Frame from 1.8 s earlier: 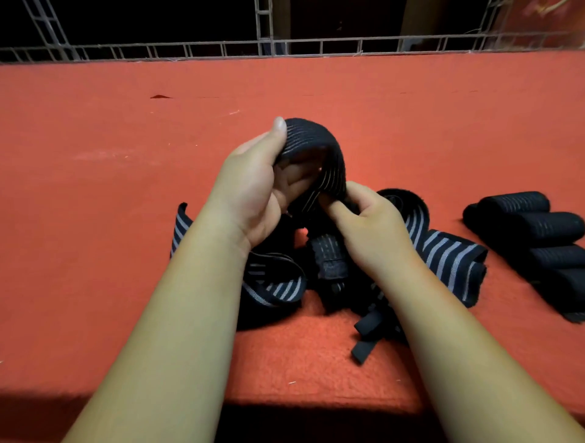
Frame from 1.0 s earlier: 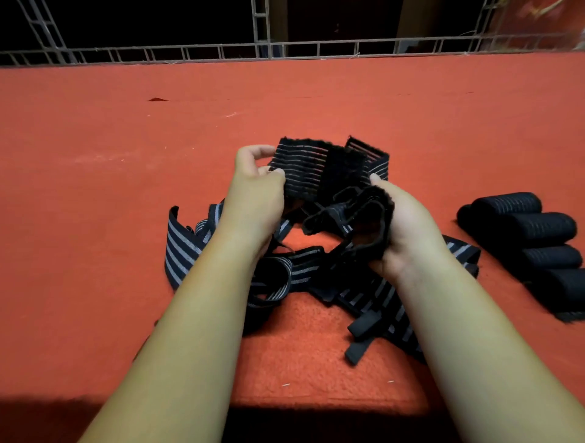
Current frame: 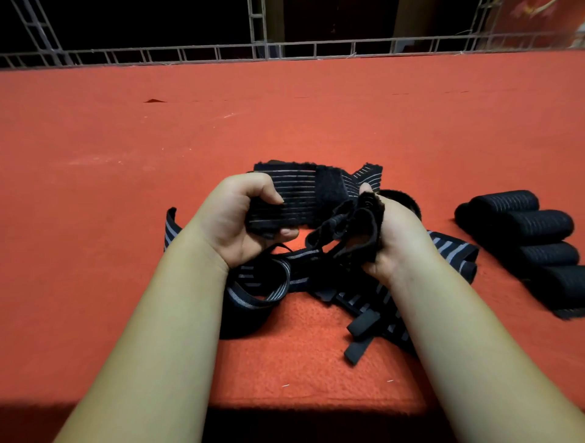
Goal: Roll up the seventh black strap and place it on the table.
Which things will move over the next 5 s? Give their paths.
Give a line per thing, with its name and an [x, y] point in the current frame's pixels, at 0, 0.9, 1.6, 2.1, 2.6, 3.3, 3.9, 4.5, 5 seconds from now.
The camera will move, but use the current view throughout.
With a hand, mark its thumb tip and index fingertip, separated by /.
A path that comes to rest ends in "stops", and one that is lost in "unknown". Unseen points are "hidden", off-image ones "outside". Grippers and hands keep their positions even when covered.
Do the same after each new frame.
black pinstriped strap: [324, 203] [330, 200] [322, 198] [313, 205] [330, 211] [345, 213] [335, 216] [321, 215] [324, 217]
left hand: [280, 201]/[295, 180] [267, 178]/[255, 159] [320, 182]/[314, 193] [305, 195]/[306, 195] [296, 185]/[306, 184] [284, 182]/[288, 181] [275, 159]/[272, 171] [294, 160]/[287, 170] [290, 166]/[311, 169]
right hand: [361, 185]/[336, 201] [362, 198]/[348, 188] [342, 183]/[324, 198] [321, 190]/[315, 201] [361, 180]/[338, 191] [366, 172]/[326, 174] [369, 176]/[364, 174] [335, 175]/[349, 190] [337, 184]/[339, 171]

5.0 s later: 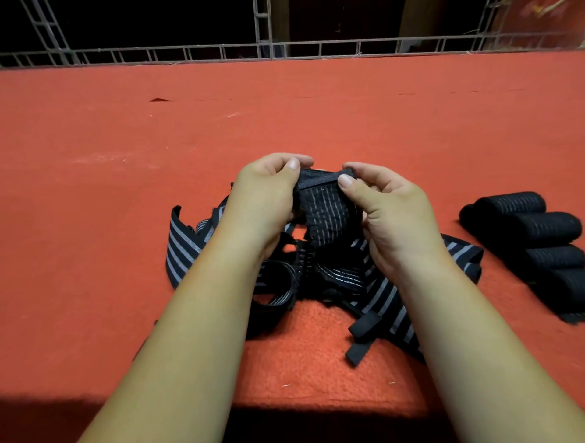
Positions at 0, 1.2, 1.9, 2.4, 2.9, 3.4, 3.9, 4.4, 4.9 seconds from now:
black pinstriped strap: [326, 217] [334, 211] [350, 194] [436, 135] [436, 275] [340, 270] [337, 282] stops
left hand: [293, 165]/[314, 169] [317, 159]/[337, 154] [339, 141]/[351, 136] unknown
right hand: [340, 184]/[342, 171] [360, 172]/[355, 174] [383, 148]/[378, 149] unknown

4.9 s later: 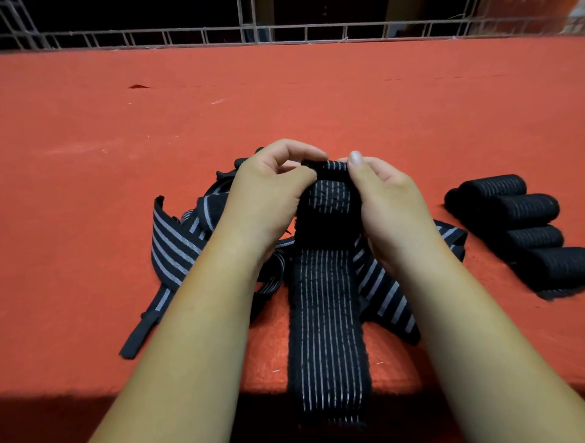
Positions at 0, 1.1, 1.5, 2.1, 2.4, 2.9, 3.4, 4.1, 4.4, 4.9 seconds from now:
black pinstriped strap: [327, 265] [331, 268] [335, 271] [339, 272] [340, 267] [331, 252] [330, 242] [338, 236] [336, 237] [331, 211]
left hand: [308, 180]/[326, 164] [316, 174]/[333, 157] [322, 163]/[330, 177] [325, 186]/[342, 159] [330, 178]/[345, 170] [313, 163]/[337, 172] [309, 163]/[321, 146] [329, 162]/[333, 146] [331, 149]/[326, 150] [307, 172]/[316, 149]
right hand: [351, 151]/[330, 167] [357, 154]/[331, 179] [357, 169]/[355, 148] [365, 149]/[343, 171] [366, 157]/[353, 160] [348, 158]/[354, 142] [348, 156]/[358, 133] [372, 162]/[355, 150] [360, 170]/[371, 144] [349, 176]/[333, 185]

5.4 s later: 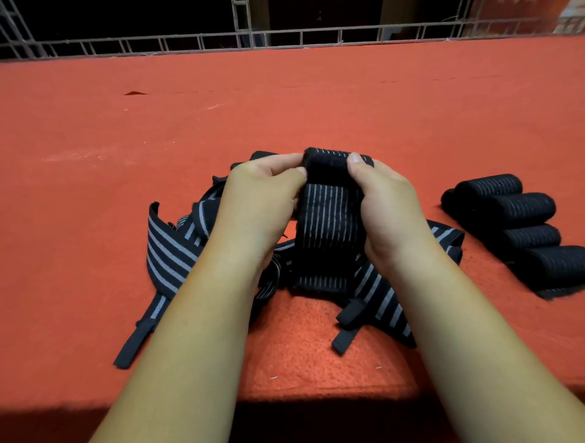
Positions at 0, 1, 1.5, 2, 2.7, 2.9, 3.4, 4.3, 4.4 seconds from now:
black pinstriped strap: [329, 215] [334, 214] [341, 204] [338, 204] [336, 206] [345, 212] [339, 203] [355, 197] [355, 201]
left hand: [305, 179]/[322, 164] [311, 188]/[318, 155] [327, 167]/[328, 163] [323, 166]/[327, 166] [325, 176]/[331, 167] [328, 185]/[328, 174] [315, 174]/[313, 171] [341, 172]/[356, 188] [344, 177]/[355, 196]
right hand: [350, 155]/[332, 164] [353, 147]/[322, 181] [368, 152]/[343, 165] [354, 149]/[338, 167] [359, 165]/[339, 153] [361, 172]/[343, 138] [349, 174]/[339, 177] [370, 177]/[355, 156] [370, 190]/[354, 161]

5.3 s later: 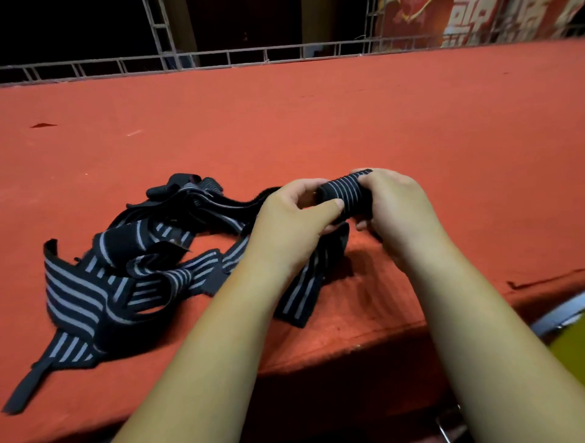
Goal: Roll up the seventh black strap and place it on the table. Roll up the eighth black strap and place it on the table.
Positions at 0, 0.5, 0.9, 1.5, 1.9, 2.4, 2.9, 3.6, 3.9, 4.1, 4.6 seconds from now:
black pinstriped strap: [346, 194] [398, 201] [395, 213] [413, 209] stops
black wrap with wide grey stripes: [306, 274] [306, 274] [306, 274] [306, 274] [306, 274] [286, 269] [284, 258] [273, 262] stops
left hand: [337, 207]/[333, 191] [397, 208]/[385, 199] [408, 208]/[387, 207] [317, 199]/[330, 200] [245, 214]/[256, 202] [246, 221]/[253, 222] [245, 225]/[247, 232] [202, 227]/[187, 213] [185, 195]/[194, 204] [148, 185]/[160, 190] [174, 210]/[152, 177]
right hand: [364, 184]/[347, 189] [419, 182]/[415, 182] [418, 193]/[413, 202] [366, 182]/[357, 181] [303, 190]/[284, 186] [281, 217]/[269, 198] [279, 194]/[275, 181] [246, 222]/[239, 197] [214, 214]/[210, 196] [208, 197]/[196, 190] [211, 192]/[217, 194]

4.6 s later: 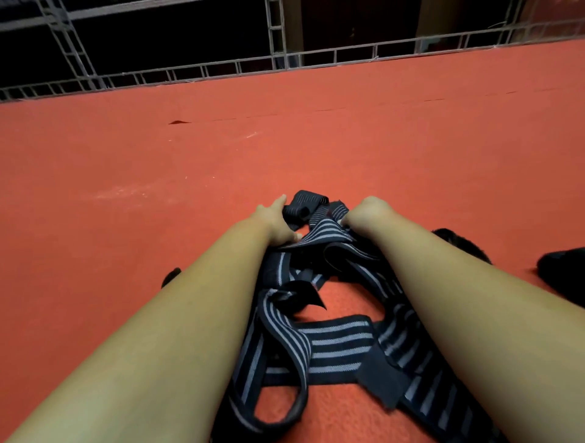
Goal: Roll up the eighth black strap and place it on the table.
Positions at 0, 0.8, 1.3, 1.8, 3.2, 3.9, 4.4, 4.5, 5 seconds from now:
black pinstriped strap: [331, 213] [380, 115] [402, 75] [502, 226] [449, 273] [458, 289] [493, 359] [477, 369] [409, 370]
black pinstriped strap: [303, 206] [277, 88] outside [477, 364] outside outside stops
left hand: [301, 238]/[280, 196] [275, 94]/[278, 101] outside/[283, 14] [412, 377]/[451, 281] [393, 328]/[382, 234] [432, 297]/[444, 275] [404, 254]/[461, 323] [421, 267]/[454, 316] [405, 313]/[404, 253]
right hand: [346, 224]/[353, 228] [408, 78]/[388, 81] outside outside/[463, 210] [500, 278]/[461, 267] [477, 290]/[466, 272] [568, 353]/[443, 288] [553, 381]/[454, 295] [522, 267]/[488, 334]

